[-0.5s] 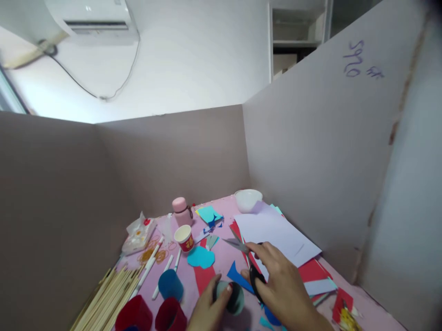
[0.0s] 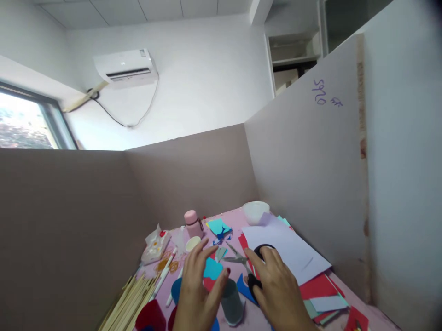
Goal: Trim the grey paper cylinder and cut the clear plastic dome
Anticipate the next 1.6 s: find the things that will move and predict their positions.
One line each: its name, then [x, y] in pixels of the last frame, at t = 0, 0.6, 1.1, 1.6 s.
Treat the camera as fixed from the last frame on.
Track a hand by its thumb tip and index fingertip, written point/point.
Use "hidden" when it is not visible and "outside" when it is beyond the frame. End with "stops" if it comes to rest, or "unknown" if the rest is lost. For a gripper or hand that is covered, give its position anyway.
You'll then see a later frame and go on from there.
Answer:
black-handled scissors: [246, 263] [258, 253] [248, 260] [242, 275]
left hand: [221, 267]/[218, 253] [224, 251]/[223, 245] [240, 311]/[220, 278] unknown
right hand: [260, 280]/[243, 252] [270, 267]/[256, 245] [248, 271]/[245, 253] [242, 286]/[238, 274]

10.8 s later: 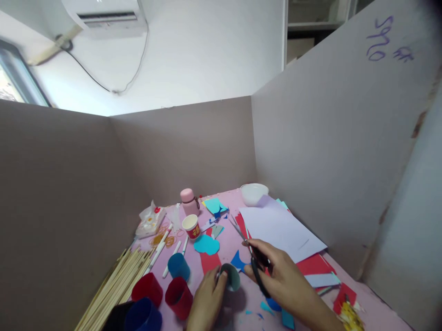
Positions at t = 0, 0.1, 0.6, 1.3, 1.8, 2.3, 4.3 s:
grey paper cylinder: [230, 278] [227, 277] [222, 288] [222, 288] [223, 261] [224, 267] [200, 283]
black-handled scissors: [250, 248] [245, 244] [237, 255] [253, 234] [253, 237] [245, 250] [236, 272]
left hand: [226, 271]/[224, 266] [222, 270]/[217, 262] [223, 252]/[223, 254] [223, 253]/[222, 252] [208, 253]/[208, 256] [212, 266]/[207, 273] [197, 276]/[194, 264]
right hand: [246, 266]/[241, 246] [250, 264]/[241, 242] [256, 268]/[233, 243] [264, 249]/[253, 228] [247, 245]/[247, 231] [232, 259]/[235, 238] [238, 300]/[231, 271]

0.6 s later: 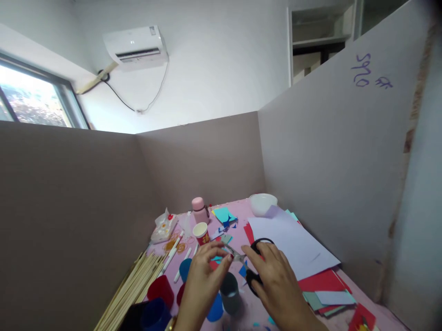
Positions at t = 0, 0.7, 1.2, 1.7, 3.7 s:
grey paper cylinder: [230, 293] [230, 293] [231, 266] [231, 270] [210, 281]
black-handled scissors: [244, 260] [259, 241] [259, 244] [252, 256] [243, 277]
left hand: [231, 256]/[231, 258] [231, 260]/[230, 258] [217, 258]/[217, 261] [221, 269]/[216, 277] [207, 276]/[204, 265]
right hand: [262, 275]/[240, 249] [270, 256]/[259, 235] [254, 251]/[254, 238] [239, 264]/[242, 244] [245, 304]/[238, 275]

